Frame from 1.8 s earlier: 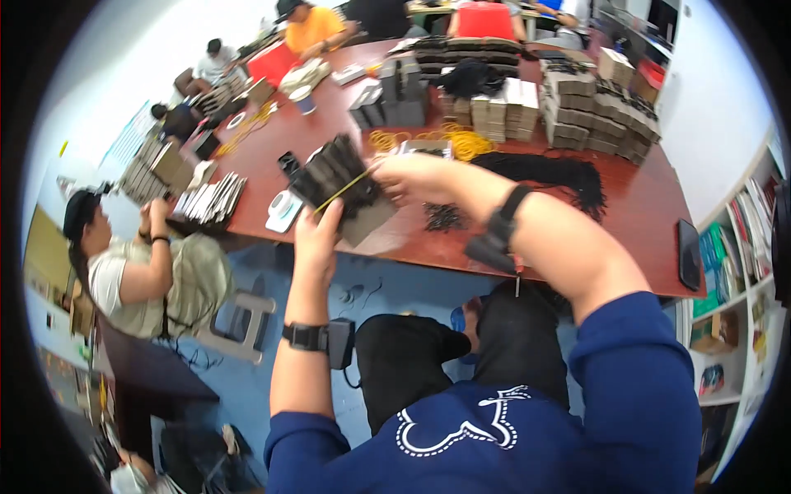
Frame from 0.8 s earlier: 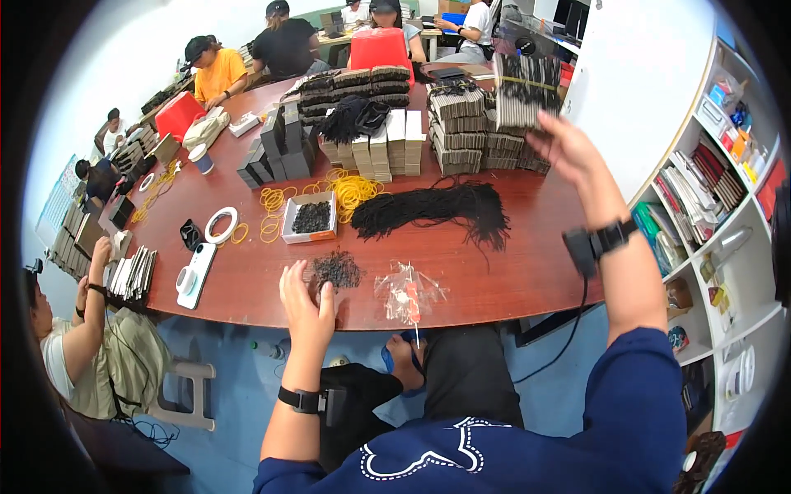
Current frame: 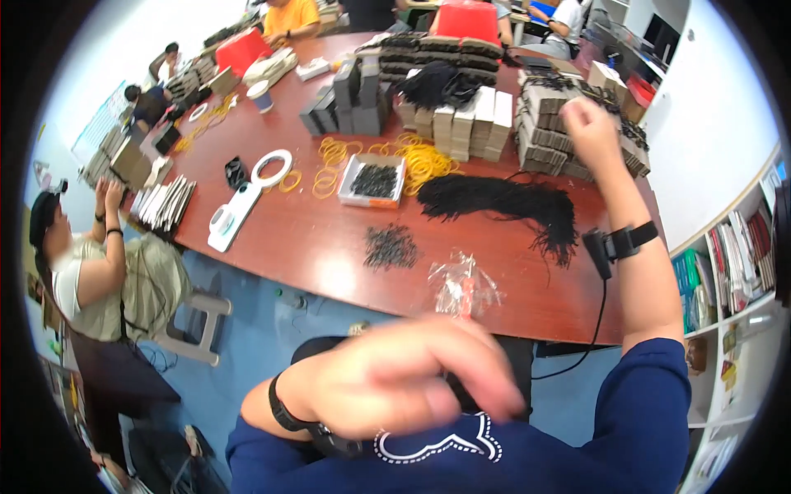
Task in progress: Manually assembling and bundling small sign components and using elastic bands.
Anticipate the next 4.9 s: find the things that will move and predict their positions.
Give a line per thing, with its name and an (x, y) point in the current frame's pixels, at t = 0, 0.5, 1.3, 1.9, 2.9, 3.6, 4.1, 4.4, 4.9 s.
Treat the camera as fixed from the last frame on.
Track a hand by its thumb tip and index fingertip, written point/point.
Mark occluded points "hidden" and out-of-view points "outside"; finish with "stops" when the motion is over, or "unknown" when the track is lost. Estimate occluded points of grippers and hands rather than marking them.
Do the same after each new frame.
banded bundle of tags with black cords: (579, 93) (560, 95) stops
single white tag: hidden (492, 100) (457, 66) (490, 97) (472, 24) (453, 81) stops
stack of beige tags: (499, 126) (499, 126) (499, 126) (499, 126) (499, 126) (497, 122) (498, 126) (510, 132) (388, 184)
left hand: (436, 393)/(479, 385) outside (324, 382)/(335, 413) (376, 304)/(389, 302) (360, 329)/(368, 324) (367, 339)/(375, 334) (369, 345)/(377, 340) (377, 352)/(384, 347) (320, 301)/(323, 296)
right hand: (570, 108)/(570, 104) (486, 120)/(489, 103) (473, 79)/(474, 70) (490, 111)/(492, 110) (478, 43)/(482, 38) (493, 135)/(513, 99) (496, 142)/(514, 111) (510, 139)/(528, 110) (420, 194)/(427, 137)

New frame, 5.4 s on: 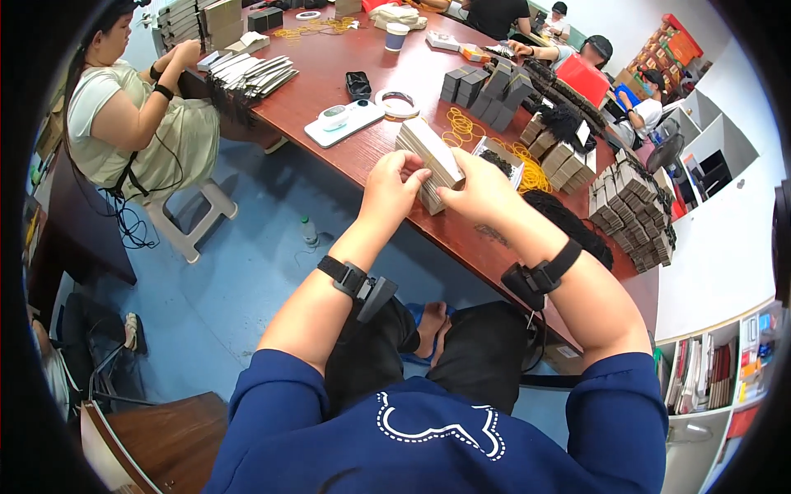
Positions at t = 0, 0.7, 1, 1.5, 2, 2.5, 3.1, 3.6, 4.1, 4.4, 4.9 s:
stack of beige tags: (429, 163) (427, 160) (424, 159) (419, 160) (415, 158) (418, 161) (411, 163) (400, 155) (412, 159) (410, 150) (411, 152)
yellow rubber band: (426, 161) (421, 150) (405, 129) (398, 119) (410, 118) (422, 117) stops
left hand: (424, 173)/(417, 164) (415, 151)/(408, 148) (402, 132)/(398, 124) (395, 122)/(404, 115) (385, 119)/(390, 120) (430, 112)/(446, 105) (390, 183)/(401, 155) (383, 172)/(383, 110) (391, 166)/(414, 130) (390, 154)/(396, 123) (397, 158)/(402, 122)
right hand: (439, 189)/(449, 157) (435, 185)/(459, 127) (435, 183)/(452, 147) (434, 180)/(448, 157) (433, 179)/(443, 157) (434, 183)/(445, 160) (436, 182)/(440, 155) (434, 170)/(424, 140) (486, 155)/(485, 120) (567, 238)/(558, 190) (579, 360)/(576, 320)

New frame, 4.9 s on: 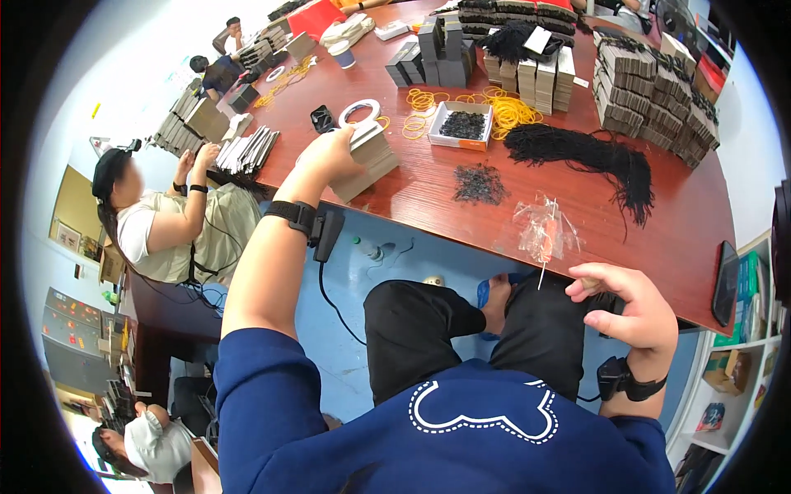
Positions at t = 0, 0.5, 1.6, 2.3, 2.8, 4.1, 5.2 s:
stack of beige tags: (368, 159) (383, 145) (414, 178) stops
stack of dark gray tags: (430, 41) (430, 41) (430, 41) (444, 35) (424, 31) (441, 297) (448, 289)
yellow rubber band: hidden hidden hidden (443, 29) (420, 30) (442, 291) hidden
left hand: (359, 171)/(353, 137) (390, 165)/(374, 135) (377, 193)/(385, 148) (447, 43)/(430, 30) (401, 52)/(387, 30) (424, 304)/(420, 302) (354, 118)/(336, 86)
right hand: (590, 322)/(577, 270) (572, 315)/(560, 274) (582, 304)/(573, 270) (610, 264)/(605, 256) (611, 251)/(605, 247) (452, 324)/(429, 299) (455, 320)/(442, 280)

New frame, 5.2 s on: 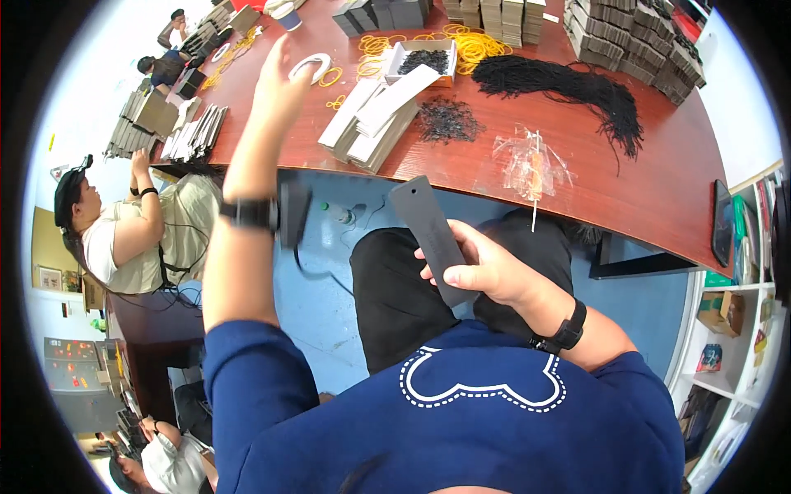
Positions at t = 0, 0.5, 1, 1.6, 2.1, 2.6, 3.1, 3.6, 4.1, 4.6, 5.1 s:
stack of dark gray tags: (433, 240) (295, 214) (285, 117) (303, 118) (306, 115) (304, 117) stops
small stack of dark gray tags: hidden hidden hidden hidden hidden hidden (290, 90) (464, 150) (636, 195) (630, 155) (622, 152)
left hand: (306, 66)/(283, 36) (333, 229)/(297, 205) (300, 135)/(286, 114) (314, 127)/(288, 106) (304, 106)/(283, 108) (306, 111)/(284, 113) (296, 105)/(279, 105) (465, 169)/(437, 126) (639, 166)/(648, 143) (640, 134)/(637, 106) (628, 122)/(641, 124)
right hand: (445, 275)/(425, 231) (322, 263)/(329, 186) (291, 150)/(290, 148) (315, 234)/(311, 240) outside outside (300, 461)/(239, 454) (446, 189)/(492, 139) (634, 208)/(651, 185) (622, 169)/(643, 146) (607, 163)/(624, 140)

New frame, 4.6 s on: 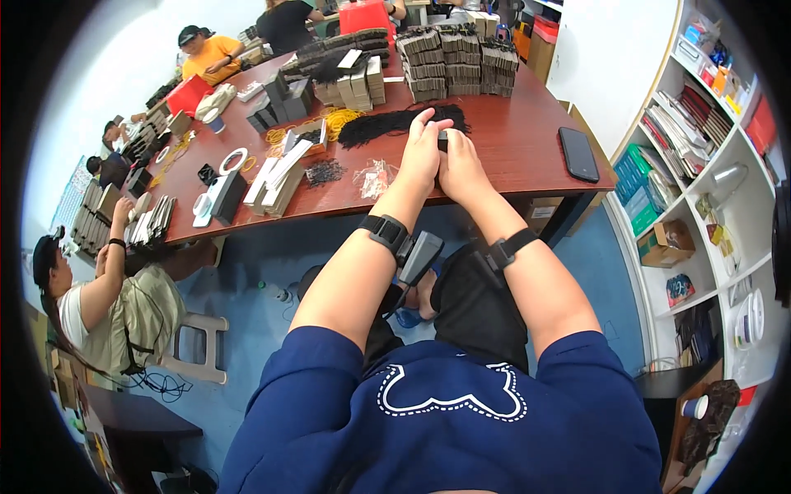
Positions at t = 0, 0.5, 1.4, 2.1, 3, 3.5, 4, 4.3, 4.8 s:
small stack of dark gray tags: (442, 142) (444, 139) (374, 223) (376, 211) (387, 209) stops
left hand: (435, 122)/(435, 108) (424, 120)/(443, 118) (391, 238)/(389, 225) (387, 222)/(379, 213) (287, 181)/(274, 179) (262, 220)/(244, 193) (261, 215)/(240, 196) (273, 182)/(256, 157) (291, 193)/(273, 168)
right hand: (438, 153)/(445, 130) (431, 157)/(438, 136) (394, 239)/(393, 225) (392, 227)/(392, 215) (387, 233)/(388, 224) (396, 242)/(398, 222) (399, 243)/(401, 222) (409, 245)/(414, 222) (415, 253)/(417, 229)

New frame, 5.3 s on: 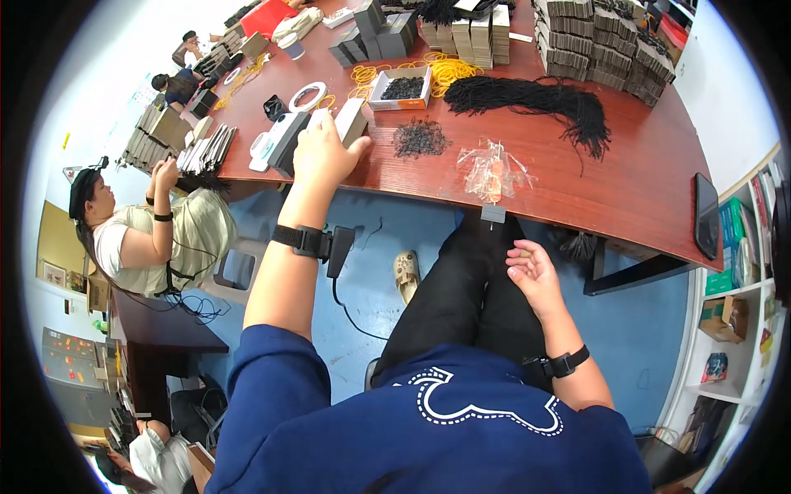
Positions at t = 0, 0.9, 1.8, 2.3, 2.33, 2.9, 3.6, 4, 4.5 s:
single beige tag: hidden (324, 103) (488, 234) stops
left hand: (357, 140)/(328, 112) (343, 131)/(327, 116) (477, 247)/(473, 240) (452, 305)/(460, 292) (448, 299)/(457, 285) (410, 112)/(414, 101) (383, 178)/(387, 160) (434, 222)/(441, 200) (485, 252)/(502, 244)
right hand: (508, 271)/(516, 243) (506, 275)/(507, 259) (532, 223)/(539, 226) (582, 147)/(601, 102) (586, 145)/(599, 98) (577, 123)/(551, 99) (694, 219)/(715, 204) (671, 201)/(686, 171) (553, 175)/(555, 172)

